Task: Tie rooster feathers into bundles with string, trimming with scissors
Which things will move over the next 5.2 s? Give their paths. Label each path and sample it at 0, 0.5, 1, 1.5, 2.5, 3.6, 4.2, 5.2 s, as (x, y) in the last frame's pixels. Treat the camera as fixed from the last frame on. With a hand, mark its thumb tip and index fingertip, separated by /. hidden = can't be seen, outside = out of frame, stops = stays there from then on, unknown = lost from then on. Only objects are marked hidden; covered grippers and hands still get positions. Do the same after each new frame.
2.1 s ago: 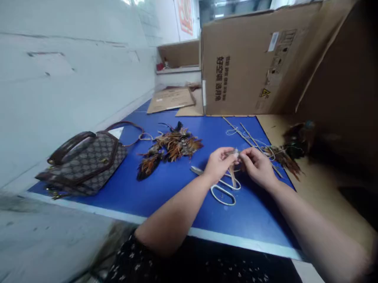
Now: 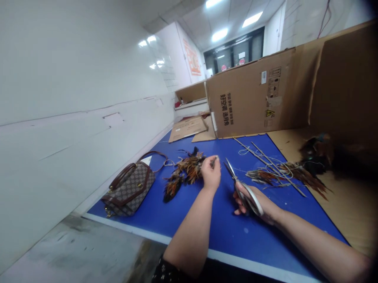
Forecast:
silver scissors: (241, 189) (243, 189) (244, 188) (248, 186) (251, 186) (249, 186) (242, 191) (239, 199)
small feather bundle: (214, 162) (220, 168) (223, 168) (231, 171) (232, 168) (231, 168) (209, 165) (226, 173)
thin white string: (239, 169) (241, 174) (242, 173) hidden hidden hidden (236, 162) (239, 176)
left hand: (220, 159)/(218, 158) (220, 159)/(218, 159) (225, 161)/(222, 159) (235, 165)/(233, 164) (235, 165)/(233, 167) (234, 165)/(233, 169) (205, 154)/(203, 157) (227, 161)/(225, 162)
right hand: (236, 182)/(236, 197) (238, 183)/(236, 196) (239, 181)/(236, 196) (243, 179)/(237, 194) (247, 178)/(238, 194) (246, 180)/(239, 196) (239, 195)/(251, 197) (240, 198)/(242, 201)

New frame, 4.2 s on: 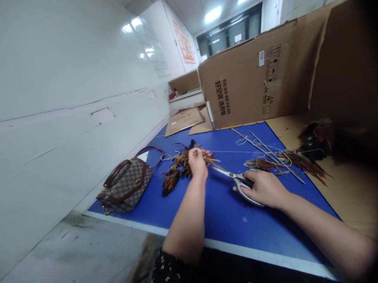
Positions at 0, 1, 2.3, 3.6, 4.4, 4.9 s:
silver scissors: (238, 182) (235, 191) (234, 200) stops
small feather bundle: (205, 156) (223, 164) (230, 162) (247, 174) (240, 165) (238, 166)
thin white string: (233, 152) (236, 166) (276, 154) hidden hidden hidden
left hand: (200, 146)/(199, 150) (224, 152)/(221, 153) (231, 163)/(233, 159) (254, 175)/(249, 180) (239, 160)/(239, 161) (234, 158)/(234, 160)
right hand: (237, 186)/(249, 186) (237, 188)/(240, 191) unknown

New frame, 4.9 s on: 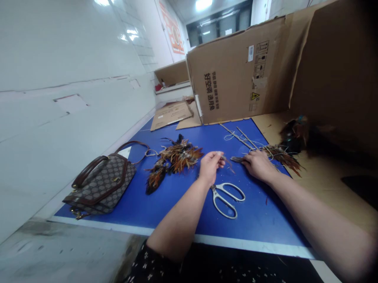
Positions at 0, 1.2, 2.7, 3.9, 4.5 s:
small feather bundle: (226, 160) (233, 162) (234, 160) (218, 151) (226, 157)
bunch of loose brown feathers: (242, 160) (248, 148) (242, 151) (248, 147) (239, 156)
left hand: (222, 153)/(222, 155) (233, 158)/(234, 159) (235, 157)/(235, 154) (215, 150)/(215, 151) (228, 155)/(226, 153)
right hand: (243, 161)/(244, 162) (246, 149)/(248, 151) (237, 157)/(239, 154) (244, 151)/(248, 152) (236, 159)/(235, 157)

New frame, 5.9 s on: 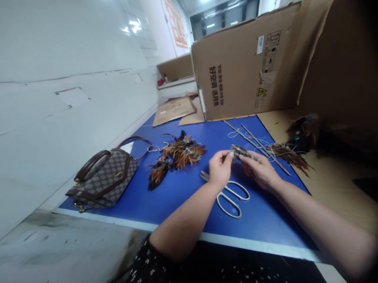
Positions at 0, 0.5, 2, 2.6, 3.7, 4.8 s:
bunch of loose brown feathers: (245, 154) (252, 148) (247, 152) (247, 151) (246, 153) (251, 149)
left hand: (233, 153)/(232, 153) (228, 148)/(226, 151) (238, 153)/(235, 155) (240, 155)/(238, 155) (242, 156)/(240, 158) (230, 149)/(230, 150)
right hand: (239, 156)/(243, 159) (248, 148)/(250, 153) (240, 156)/(247, 158) (239, 156)/(245, 159) (238, 156)/(242, 162) (243, 153)/(243, 157)

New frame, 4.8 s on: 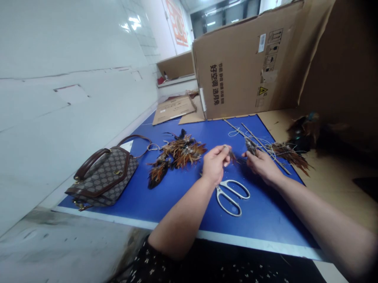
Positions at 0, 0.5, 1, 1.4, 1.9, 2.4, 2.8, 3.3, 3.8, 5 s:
small feather bundle: (230, 153) (229, 153) (233, 155) (232, 155) (232, 153) (232, 154) (233, 155) (227, 150) (224, 150) (236, 162)
bunch of loose brown feathers: (252, 149) (246, 149) (245, 154) (244, 153) (245, 151) (242, 154) (242, 153) (249, 149) (259, 146) (247, 152)
left hand: (231, 148)/(231, 149) (232, 149)/(232, 150) (237, 152)/(236, 158) (237, 152)/(235, 156) (236, 150)/(235, 151) (236, 151)/(235, 155) (237, 152)/(236, 156) (225, 144)/(224, 146) (222, 143)/(221, 144) (237, 153)/(237, 158)
right hand: (243, 152)/(244, 156) (242, 152)/(240, 160) (239, 158)/(239, 158) (240, 155)/(243, 161) (240, 155)/(246, 160) (239, 157)/(241, 162) (239, 157)/(241, 161) (244, 152)/(249, 156) (261, 139)/(252, 150) (247, 148)/(250, 155)

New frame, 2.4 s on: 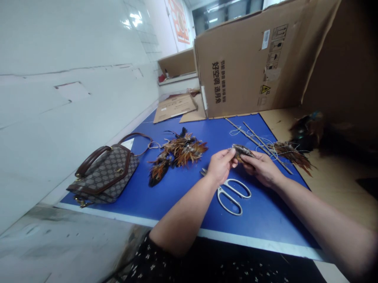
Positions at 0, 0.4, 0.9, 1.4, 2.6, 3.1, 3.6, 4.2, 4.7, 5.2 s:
small feather bundle: (234, 153) (234, 153) (228, 148) (225, 149) (237, 161) (230, 155) (237, 165) (239, 165) (238, 162) (240, 160)
bunch of loose brown feathers: (245, 153) (244, 152) (252, 147) (262, 145) (249, 151) (245, 163) (249, 166) stops
left hand: (237, 150)/(236, 154) (239, 151)/(238, 155) (226, 143)/(226, 144) (224, 142)/(223, 143) (239, 151)/(238, 157) (231, 145)/(231, 149) (243, 156)/(242, 163) (245, 158)/(242, 163) (243, 155)/(241, 157) (242, 153)/(241, 153)
right hand: (241, 156)/(242, 161) (241, 156)/(243, 160) (246, 151)/(250, 155) (263, 138)/(254, 149) (249, 147)/(251, 154) (245, 160)/(252, 166) (246, 155)/(242, 153) (246, 156)/(244, 157) (240, 161)/(238, 155) (243, 156)/(239, 156)

